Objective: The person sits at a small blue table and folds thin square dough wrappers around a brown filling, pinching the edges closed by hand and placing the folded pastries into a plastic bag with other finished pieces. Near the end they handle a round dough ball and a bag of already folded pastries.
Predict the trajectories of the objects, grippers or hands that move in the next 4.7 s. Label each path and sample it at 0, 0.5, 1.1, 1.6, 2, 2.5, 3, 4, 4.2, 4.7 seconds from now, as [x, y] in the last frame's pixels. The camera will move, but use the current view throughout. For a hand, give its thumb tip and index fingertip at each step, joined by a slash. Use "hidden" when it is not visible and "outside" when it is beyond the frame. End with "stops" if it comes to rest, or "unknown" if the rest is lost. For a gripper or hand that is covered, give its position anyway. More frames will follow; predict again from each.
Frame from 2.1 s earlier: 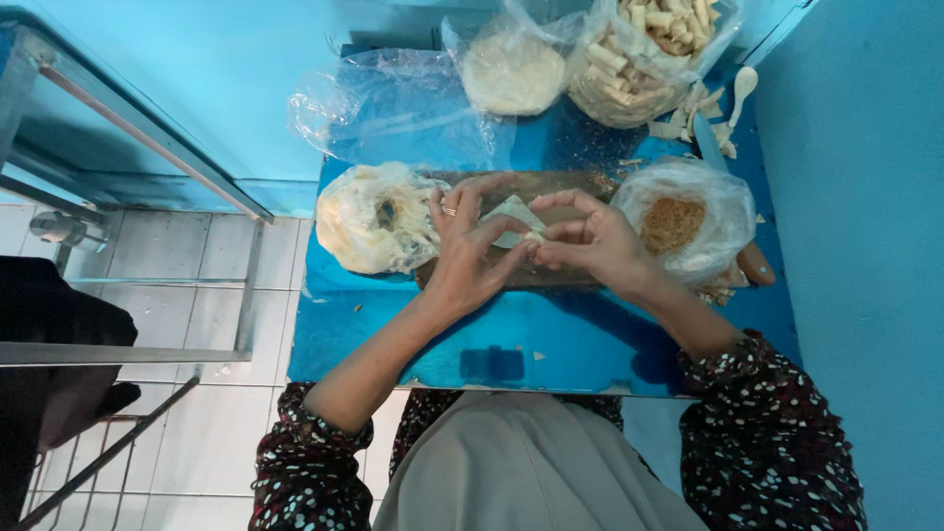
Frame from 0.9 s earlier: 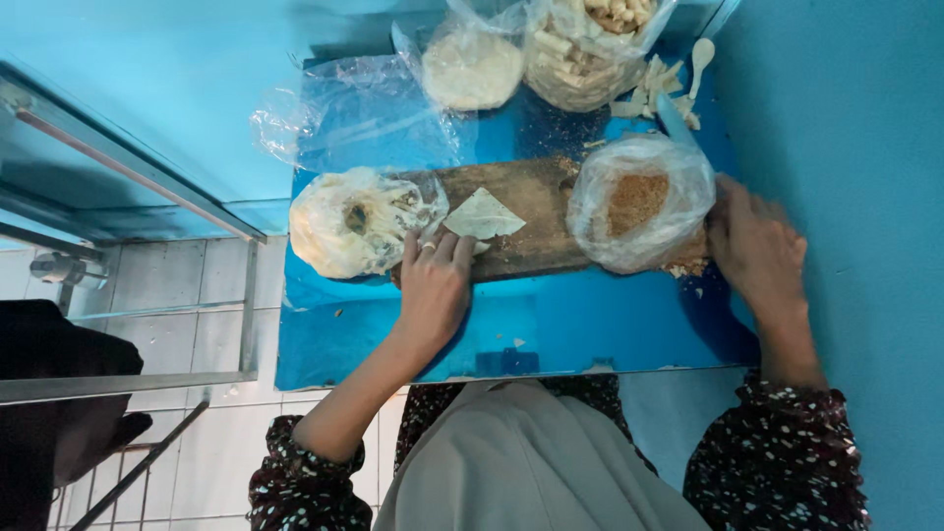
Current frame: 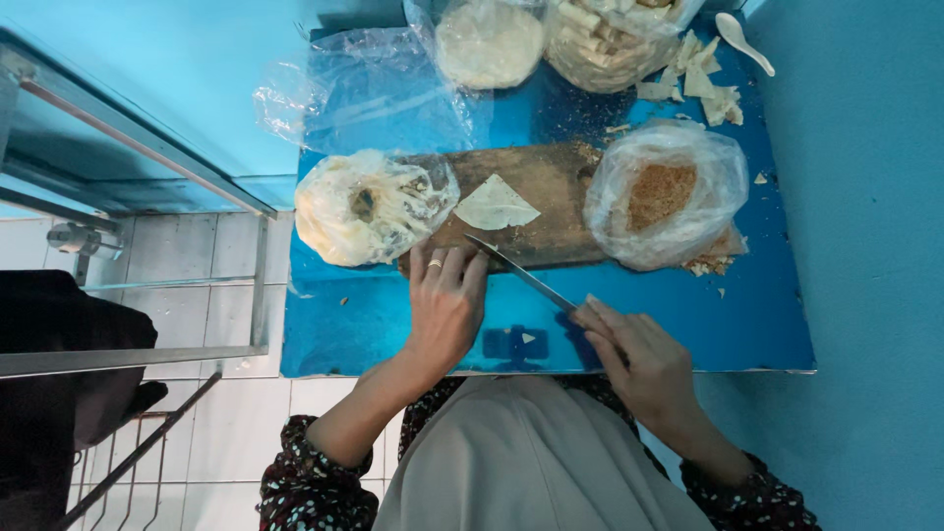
knife with wooden handle: [558, 298] [558, 295] [565, 292] [640, 192] [696, 117] [751, 230] stops
small rolled pastry: [486, 246] [485, 250] [469, 239] [523, 152] hidden hidden hidden hidden hidden hidden
triangular dough wrapper: [496, 205] [496, 205] [496, 205] [496, 205] [496, 205] [496, 205] [506, 192] [516, 209] [514, 215] [506, 217]
left hand: [477, 274]/[481, 253] [482, 270]/[483, 254] [463, 250]/[455, 240] [520, 161]/[514, 131] outside [468, 172]/[459, 160] [488, 225]/[483, 214] [503, 246]/[498, 241] [497, 250]/[500, 243] [472, 224]/[472, 192]
right hand: [590, 338]/[595, 296] [586, 343]/[592, 297] [609, 343]/[603, 306] [735, 209]/[760, 167] [723, 221]/[741, 161] [703, 213]/[730, 174] [523, 212]/[517, 172] [596, 171]/[580, 122] [675, 154]/[687, 124] [661, 195]/[656, 163]

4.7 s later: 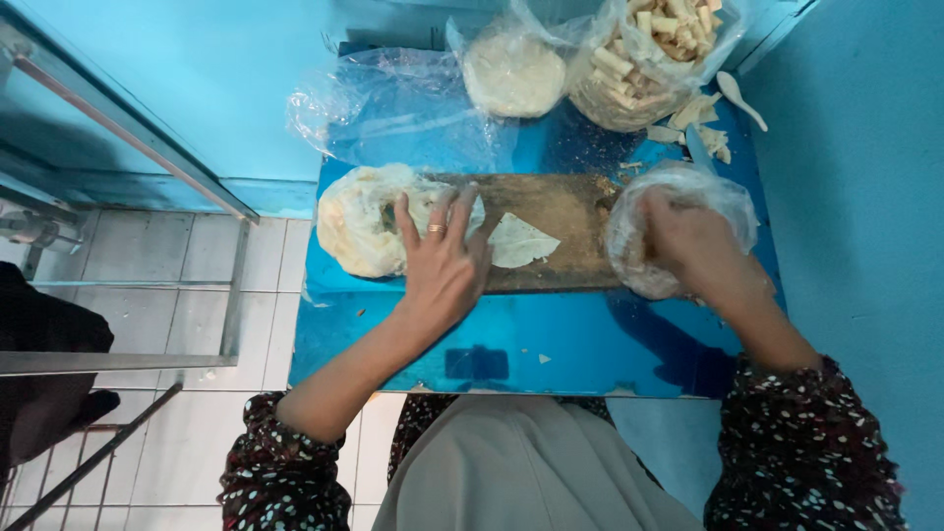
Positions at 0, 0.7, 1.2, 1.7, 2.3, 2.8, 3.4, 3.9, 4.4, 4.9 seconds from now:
triangular dough wrapper: [521, 242] [511, 238] [520, 240] [517, 242] [510, 239] [509, 234] stops
left hand: [487, 246]/[490, 215] [483, 253]/[484, 228] [492, 251]/[493, 236] [497, 256]/[508, 228] [495, 264]/[492, 253] [497, 259]/[492, 253] [493, 240]/[492, 229] [502, 259]/[492, 250] [495, 261]/[494, 249] [499, 250]/[494, 239]
right hand: [659, 232]/[657, 202] [525, 264]/[509, 241] [544, 244]/[545, 196] [539, 244]/[545, 198] [520, 253]/[532, 207] [521, 275]/[525, 215] [515, 238]/[517, 197] [521, 251]/[521, 226] [535, 240]/[539, 207] [514, 238]/[518, 228]

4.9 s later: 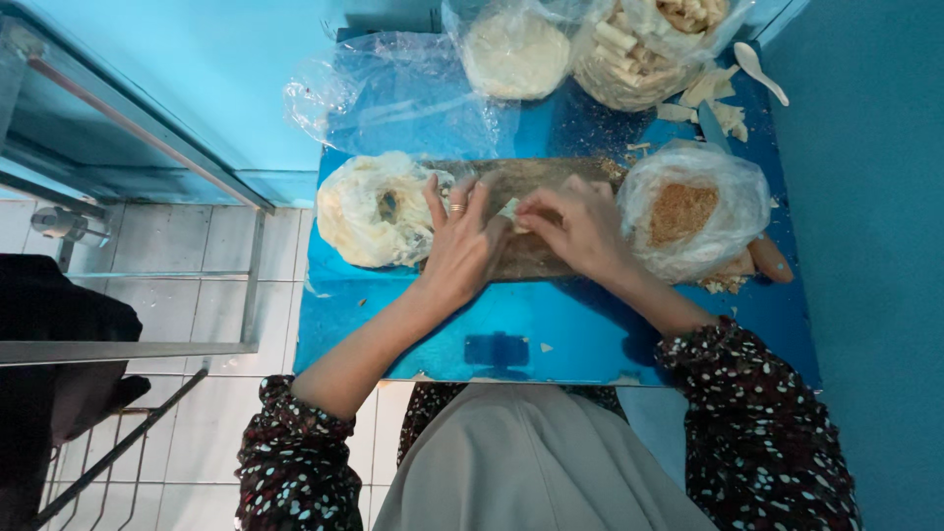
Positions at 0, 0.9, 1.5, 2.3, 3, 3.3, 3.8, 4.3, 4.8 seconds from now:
triangular dough wrapper: [513, 215] [514, 209] [514, 207] [504, 194] [525, 249] [535, 274] [739, 18] hidden hidden
clear plastic wrapper bag: [515, 30] [515, 30] [515, 30] [515, 30] [515, 30] [515, 30] [515, 30] outside outside
left hand: [505, 237]/[500, 226] [499, 219]/[494, 212] [501, 216]/[498, 208] [467, 182]/[492, 151] [505, 224]/[511, 193] [530, 284]/[524, 263] [467, 299]/[454, 272] [447, 292]/[429, 270] [426, 291]/[402, 269]
right hand: [520, 224]/[524, 214] [519, 230]/[522, 218] [522, 222]/[524, 212] [516, 175]/[522, 162] [522, 220]/[508, 171] [548, 284]/[527, 239] [741, 41]/outside outside [510, 12]/[518, 3]

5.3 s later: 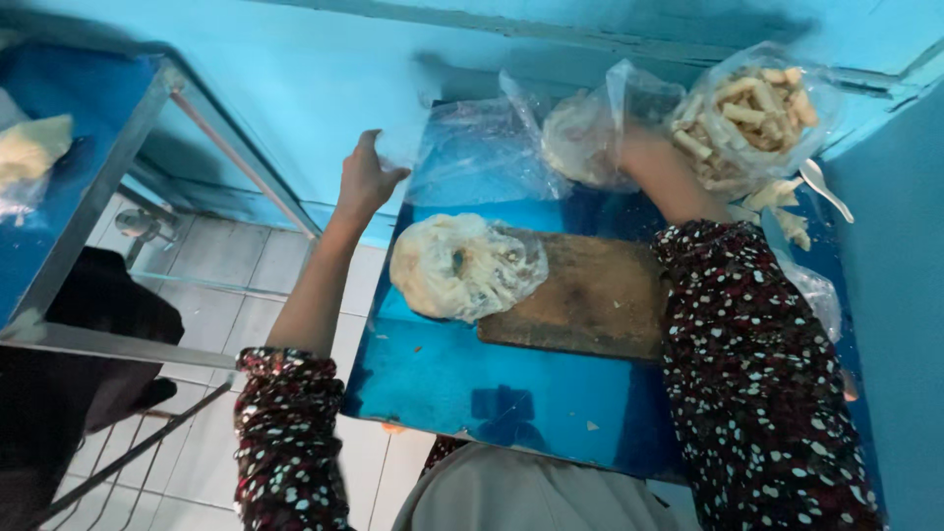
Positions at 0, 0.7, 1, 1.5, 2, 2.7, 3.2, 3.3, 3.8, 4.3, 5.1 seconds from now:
round stack of dough wrappers: [586, 140] [587, 95] [545, 97] [470, 100] [517, 119] [507, 131] [520, 143] [564, 129] [715, 97] [716, 356] [629, 312]
clear plastic wrapper bag: [612, 121] [616, 82] [581, 98] [517, 126] [553, 143] [525, 134] [544, 123] [589, 111] [593, 85] [588, 121] [583, 162]
empty clear plastic bag: [472, 150] [476, 131] [504, 138] [478, 139] stops
left hand: [410, 160]/[378, 122] [375, 130]/[382, 104] [413, 128]/[416, 87] [478, 89]/[499, 86] [515, 112]/[498, 129] [501, 60]/[482, 80] [548, 31]/[531, 52] [547, 20]/[564, 52] [481, 8]/[488, 29] unknown
right hand: [588, 154]/[588, 139] [590, 91]/[600, 81] unknown

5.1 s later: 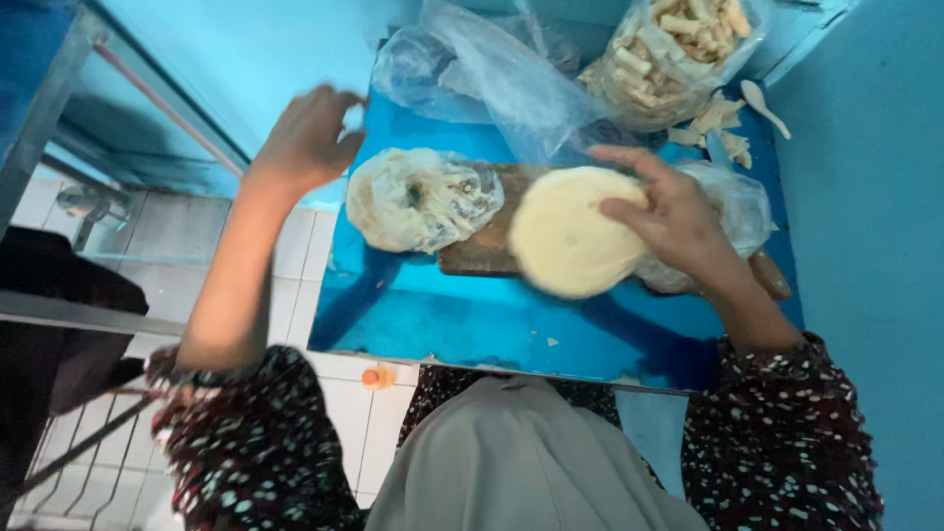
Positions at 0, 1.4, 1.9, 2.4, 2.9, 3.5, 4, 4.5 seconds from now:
round stack of dough wrappers: [580, 232] [623, 347] [599, 289] [679, 193] [625, 98] [617, 205] [654, 218] [487, 330]
left hand: [368, 139]/[367, 100] [402, 311]/[374, 276] [434, 308]/[428, 282] [517, 83]/[526, 69] [492, 78]/outside [489, 117]/[493, 16] [435, 296]/[439, 259] [433, 323]/[494, 316]
right hand: [605, 204]/[602, 148] [670, 335]/[682, 286] [611, 272]/[606, 215] [710, 175]/[718, 96] [650, 128]/[626, 83] [644, 198]/[650, 137] [691, 223]/[722, 145] [532, 397]/[514, 347]

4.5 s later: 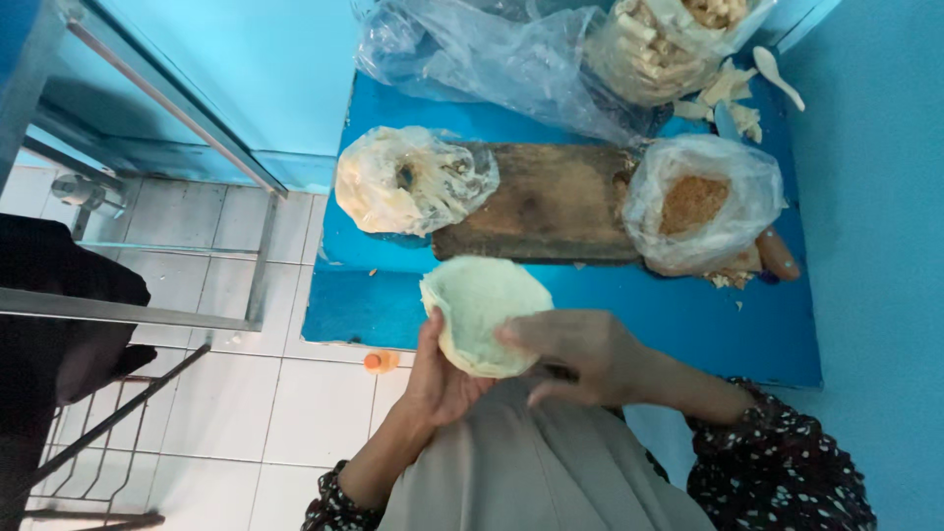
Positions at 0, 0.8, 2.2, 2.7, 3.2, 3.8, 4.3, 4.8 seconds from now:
round stack of dough wrappers: [485, 314] [443, 341] [456, 336] [458, 338] [500, 327] [519, 308] [518, 309] [513, 312]
plastic bag of pale paste: [411, 180] [404, 179] [391, 173] stops
plastic bag of brown filling: [701, 204] [701, 204] [718, 196] [718, 194] [707, 190] stops
white plastic spoon: [776, 75] [776, 75] [776, 75] [776, 75] [776, 75] [776, 75] [776, 75] [751, 68]
left hand: [431, 308]/[494, 299] [409, 375]/[441, 342] [411, 363]/[444, 334] [417, 362]/[444, 337] [458, 333]/[490, 321] [485, 309]/[514, 298] [499, 288]/[490, 277] [494, 287]/[479, 251]
right hand: [531, 381]/[512, 332] [459, 165]/[459, 115] [671, 227]/[659, 197] [689, 187]/[699, 164] [631, 243]/[637, 214] [580, 253]/[574, 225] [712, 188]/[703, 161] [764, 73]/[756, 52]

